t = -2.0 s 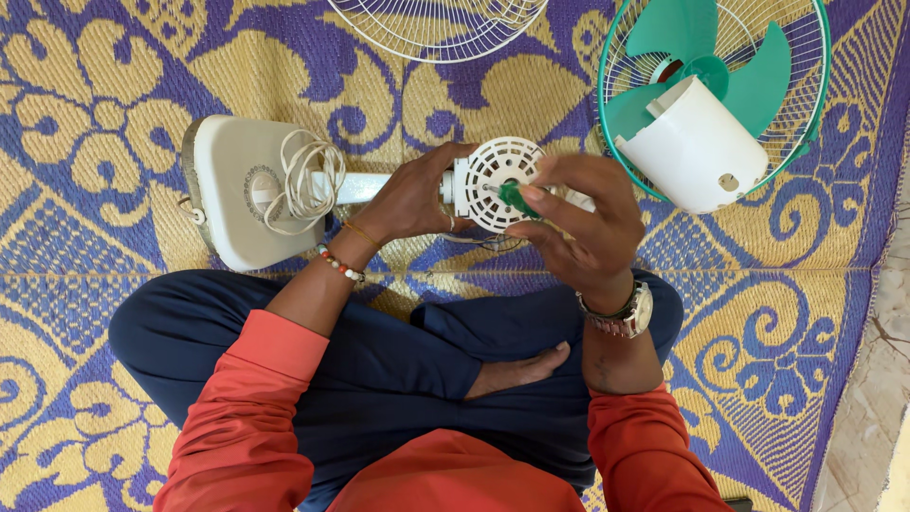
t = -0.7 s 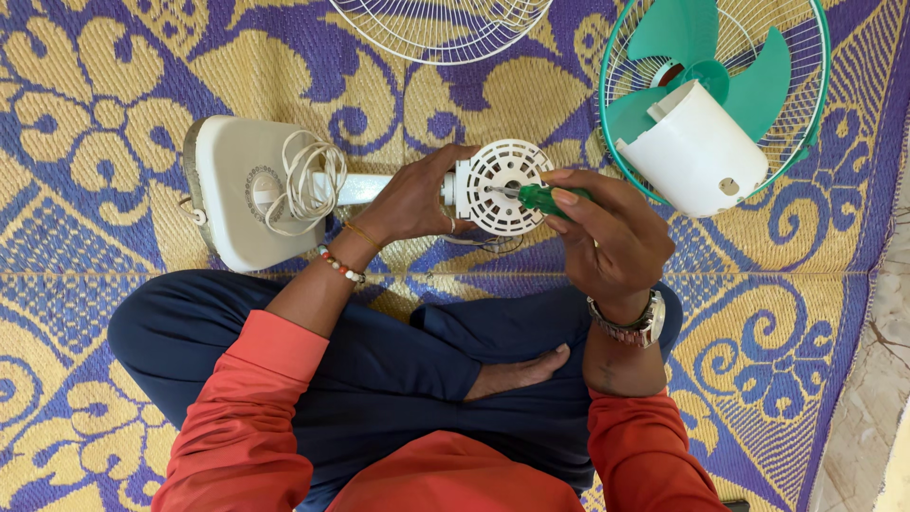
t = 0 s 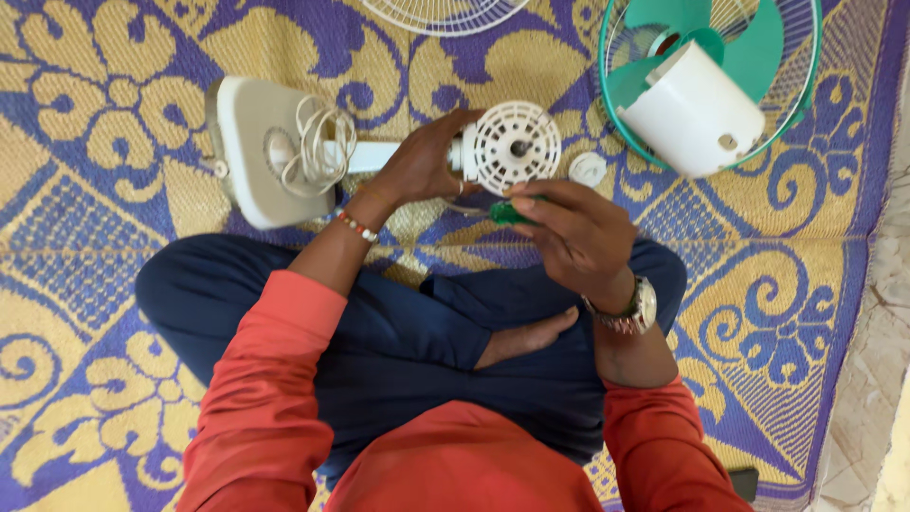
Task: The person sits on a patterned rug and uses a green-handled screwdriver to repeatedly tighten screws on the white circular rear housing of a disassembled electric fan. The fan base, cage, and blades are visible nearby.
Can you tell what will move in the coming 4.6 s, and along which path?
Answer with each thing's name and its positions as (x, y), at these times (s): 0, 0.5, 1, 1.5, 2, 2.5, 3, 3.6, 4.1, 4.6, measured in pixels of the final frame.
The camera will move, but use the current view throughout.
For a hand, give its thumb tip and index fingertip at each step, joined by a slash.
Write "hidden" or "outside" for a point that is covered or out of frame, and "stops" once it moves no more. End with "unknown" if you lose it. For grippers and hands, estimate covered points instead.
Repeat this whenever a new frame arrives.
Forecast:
green-handled screwdriver: (505, 212) (481, 241) (490, 234) (560, 229) (581, 145) (590, 147) (581, 152) (568, 158) (558, 152) (555, 151)
right hand: (513, 215)/(522, 198) (487, 228)/(497, 212) (498, 206)/(509, 188) (578, 211)/(606, 198) (580, 137)/(622, 115) (584, 152)/(644, 127) (573, 153)/(635, 137) (541, 167)/(610, 148) (541, 159)/(586, 135) (553, 163)/(567, 140)

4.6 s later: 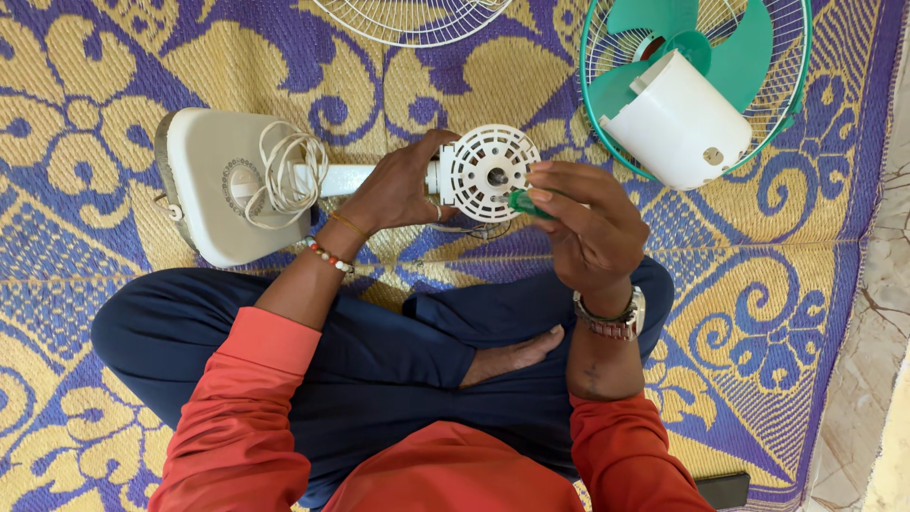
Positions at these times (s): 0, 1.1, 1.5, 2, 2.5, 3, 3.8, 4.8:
right hand: (523, 214)/(536, 192) (543, 217)/(551, 203) (541, 206)/(557, 193) (508, 251)/(547, 219) (532, 219)/(556, 196) (510, 256)/(546, 223) (545, 219)/(566, 196) (532, 222)/(546, 208)

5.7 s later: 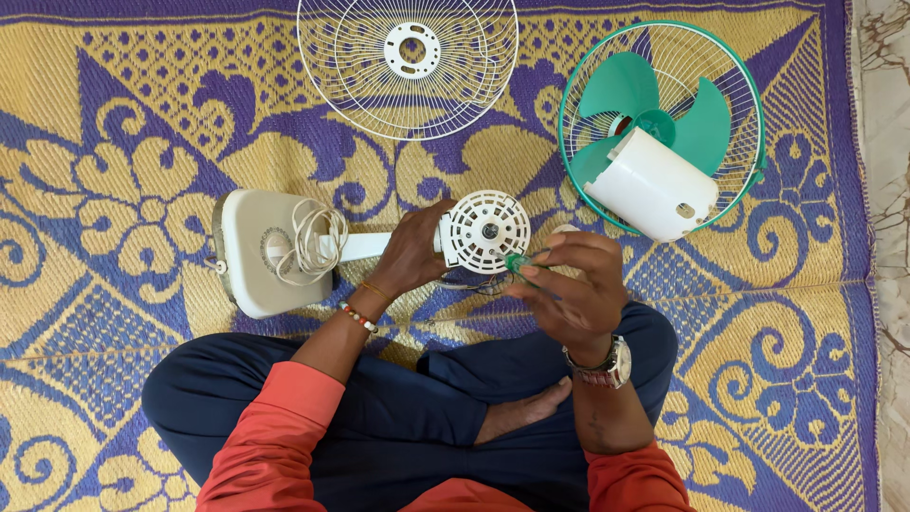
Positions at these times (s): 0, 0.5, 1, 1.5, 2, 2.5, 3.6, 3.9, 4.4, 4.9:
left hand: (461, 262)/(453, 204) (461, 261)/(453, 203) (461, 263)/(455, 204) (457, 259)/(454, 203) (461, 257)/(454, 201) (475, 283)/(454, 199) stops
right hand: (503, 286)/(527, 266) (519, 263)/(529, 248) (503, 288)/(526, 262) (526, 259)/(533, 250) (503, 275)/(524, 252) (513, 256)/(527, 248) (516, 263)/(536, 252) (504, 274)/(532, 250) (520, 257)/(541, 236) (532, 258)/(539, 239)

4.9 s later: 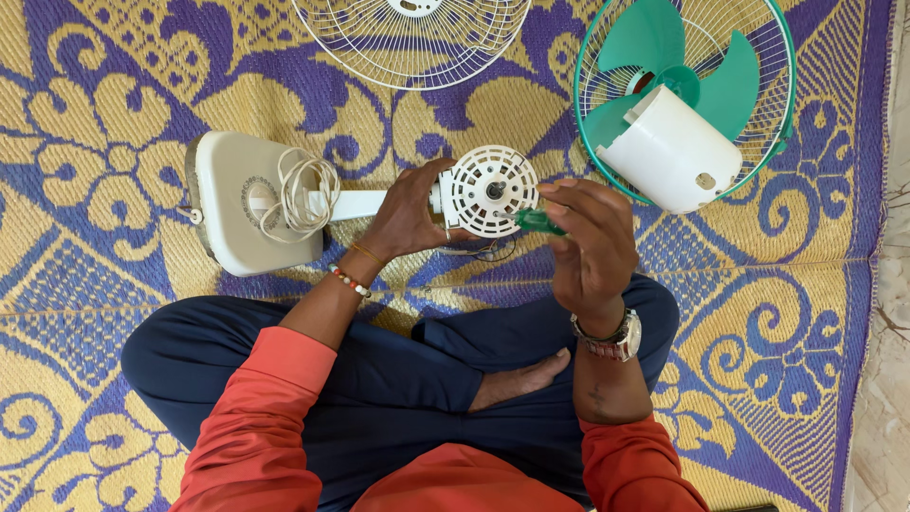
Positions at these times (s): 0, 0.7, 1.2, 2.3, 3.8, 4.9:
right hand: (544, 229)/(554, 209) (544, 222)/(554, 207) (520, 246)/(549, 228) (536, 227)/(552, 208) (532, 233)/(557, 212) (538, 225)/(565, 204)

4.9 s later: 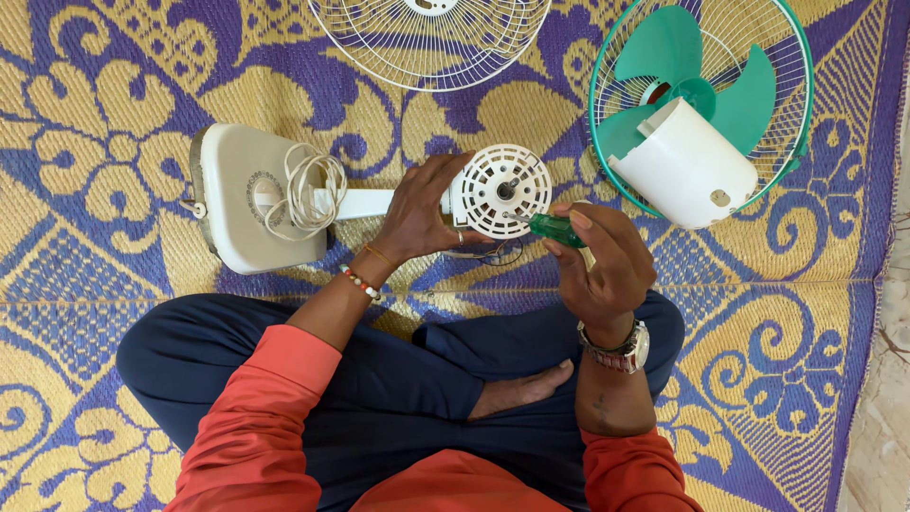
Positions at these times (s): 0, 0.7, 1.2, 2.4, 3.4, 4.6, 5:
right hand: (548, 231)/(577, 212) (520, 236)/(540, 226) (532, 253)/(546, 230) (564, 236)/(577, 222) (557, 233)/(572, 216) (536, 234)/(569, 217) (534, 244)/(558, 220)

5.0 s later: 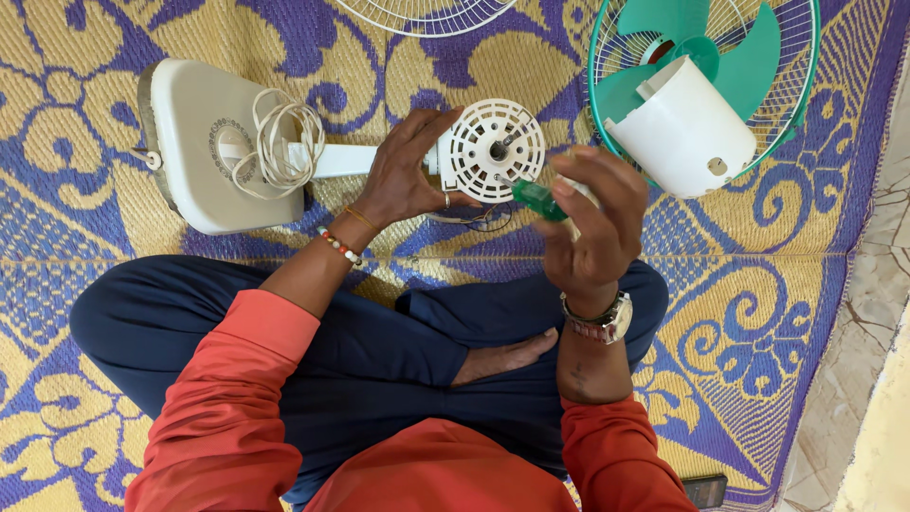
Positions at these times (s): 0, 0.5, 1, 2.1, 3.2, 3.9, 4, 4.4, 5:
right hand: (532, 213)/(560, 187) (545, 203)/(573, 193) (540, 213)/(558, 197) (532, 205)/(566, 192) (545, 207)/(571, 199) (548, 203)/(575, 195) (544, 204)/(570, 195) (529, 205)/(557, 196) (527, 206)/(565, 193)

